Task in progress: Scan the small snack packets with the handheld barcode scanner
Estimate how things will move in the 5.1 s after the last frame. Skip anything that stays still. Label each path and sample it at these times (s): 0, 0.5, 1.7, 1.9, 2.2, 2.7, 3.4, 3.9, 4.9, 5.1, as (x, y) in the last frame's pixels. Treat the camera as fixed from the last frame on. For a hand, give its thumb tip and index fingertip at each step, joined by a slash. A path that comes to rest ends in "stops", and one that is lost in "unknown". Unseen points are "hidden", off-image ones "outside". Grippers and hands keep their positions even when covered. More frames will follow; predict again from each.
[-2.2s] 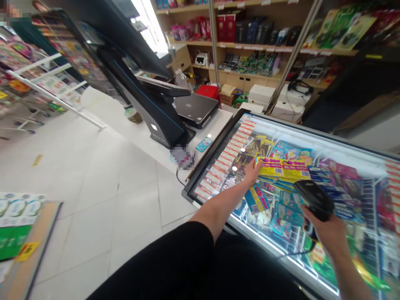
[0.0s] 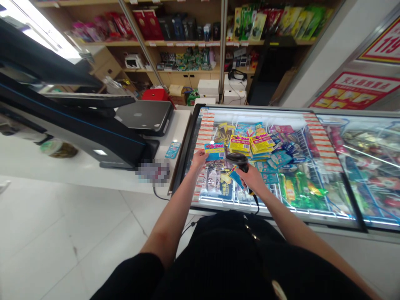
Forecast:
black handheld barcode scanner: (244, 158) (233, 160) (248, 158) (262, 155) (268, 155) (268, 154) (246, 150) (235, 151) (243, 155) (254, 154)
blue snack packet with pink stripe: (214, 152) (213, 152) (202, 151) (202, 151) (202, 151) (202, 151) hidden hidden hidden hidden
yellow snack packet with pink stripe: (240, 143) (240, 143) (240, 143) (240, 143) (241, 143) (233, 142) (222, 141) (214, 145) (210, 152) (203, 151)
left hand: (210, 154)/(206, 154) (208, 154)/(205, 154) (215, 142)/(211, 143) (237, 140)/(227, 144) (240, 144)/(229, 146) unknown

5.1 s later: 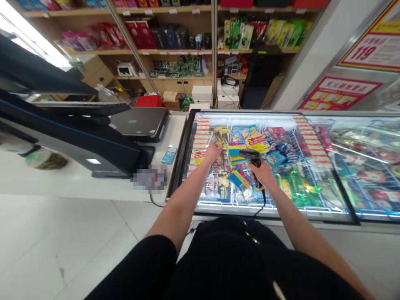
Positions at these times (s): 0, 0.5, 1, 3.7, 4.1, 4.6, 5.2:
black handheld barcode scanner: (251, 156) (265, 156) (262, 153) (264, 156) (262, 154) (258, 154) (251, 154)
blue snack packet with pink stripe: (236, 152) (239, 149) (240, 143) (200, 155) stops
yellow snack packet with pink stripe: hidden hidden (239, 155) (238, 151) (235, 147) (235, 146) (227, 147)
left hand: (222, 146)/(218, 148) (232, 150)/(229, 150) (233, 146)/(229, 145) (235, 155)/(230, 153) (232, 148)/(229, 147) (230, 147)/(228, 145) (224, 148)/(221, 147)
right hand: (248, 165)/(251, 167) (263, 165)/(266, 166) (260, 163)/(263, 164) (263, 164)/(266, 166) (261, 163)/(264, 163) (257, 163)/(261, 166) (250, 163)/(253, 167)

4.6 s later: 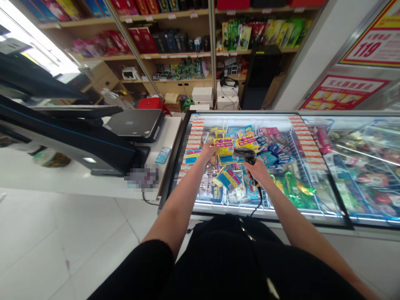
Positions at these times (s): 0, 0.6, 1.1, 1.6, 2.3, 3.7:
black handheld barcode scanner: (245, 155) (237, 155) (223, 156) (220, 157) (239, 155) (237, 149)
yellow snack packet with pink stripe: (224, 147) (217, 147) (195, 154) (194, 157) (190, 156) (190, 156)
left hand: (220, 147)/(218, 146) (214, 149)/(212, 147) (192, 155)/(191, 154) (192, 161)/(187, 158) (212, 150)/(209, 149) unknown
right hand: (244, 164)/(247, 167) (237, 164)/(240, 168) (223, 165)/(225, 167) (219, 166)/(222, 167) (235, 162)/(239, 165) (235, 154)/(239, 162)

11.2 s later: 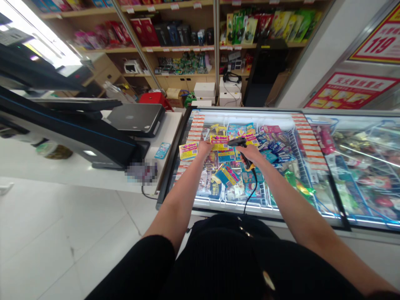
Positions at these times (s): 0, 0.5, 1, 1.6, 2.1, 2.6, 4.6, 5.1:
black handheld barcode scanner: (238, 143) (226, 141) (217, 140) (224, 141) (239, 141) (245, 142) (218, 142) (219, 143)
yellow snack packet with pink stripe: (219, 143) (203, 147) (187, 150) (188, 150) (188, 150) (188, 150) hidden hidden
blue snack packet with pink stripe: (227, 156) (227, 156) (227, 156) (227, 156) (227, 156) (224, 153) (188, 151) (187, 151)
right hand: (235, 149)/(240, 155) (223, 147)/(228, 153) (215, 146)/(220, 151) (223, 146)/(226, 152) (238, 146)/(241, 152) (243, 147)/(246, 152) (216, 148)/(221, 153) (218, 148)/(222, 153)

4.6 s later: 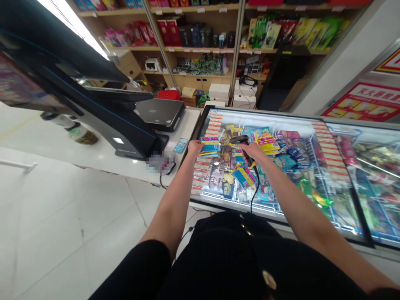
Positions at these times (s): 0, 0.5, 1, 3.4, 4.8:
black handheld barcode scanner: (240, 141) (240, 141) (260, 142) hidden (259, 141)
blue snack packet with pink stripe: (241, 157) (241, 157) (241, 157) (214, 140) (209, 144)
left hand: (205, 145)/(203, 144) (206, 140)/(204, 137) (237, 156)/(234, 151) (210, 138)/(207, 134) (243, 168)/(250, 153)
right hand: (238, 146)/(242, 152) (239, 146)/(243, 152) (257, 148)/(260, 153) unknown

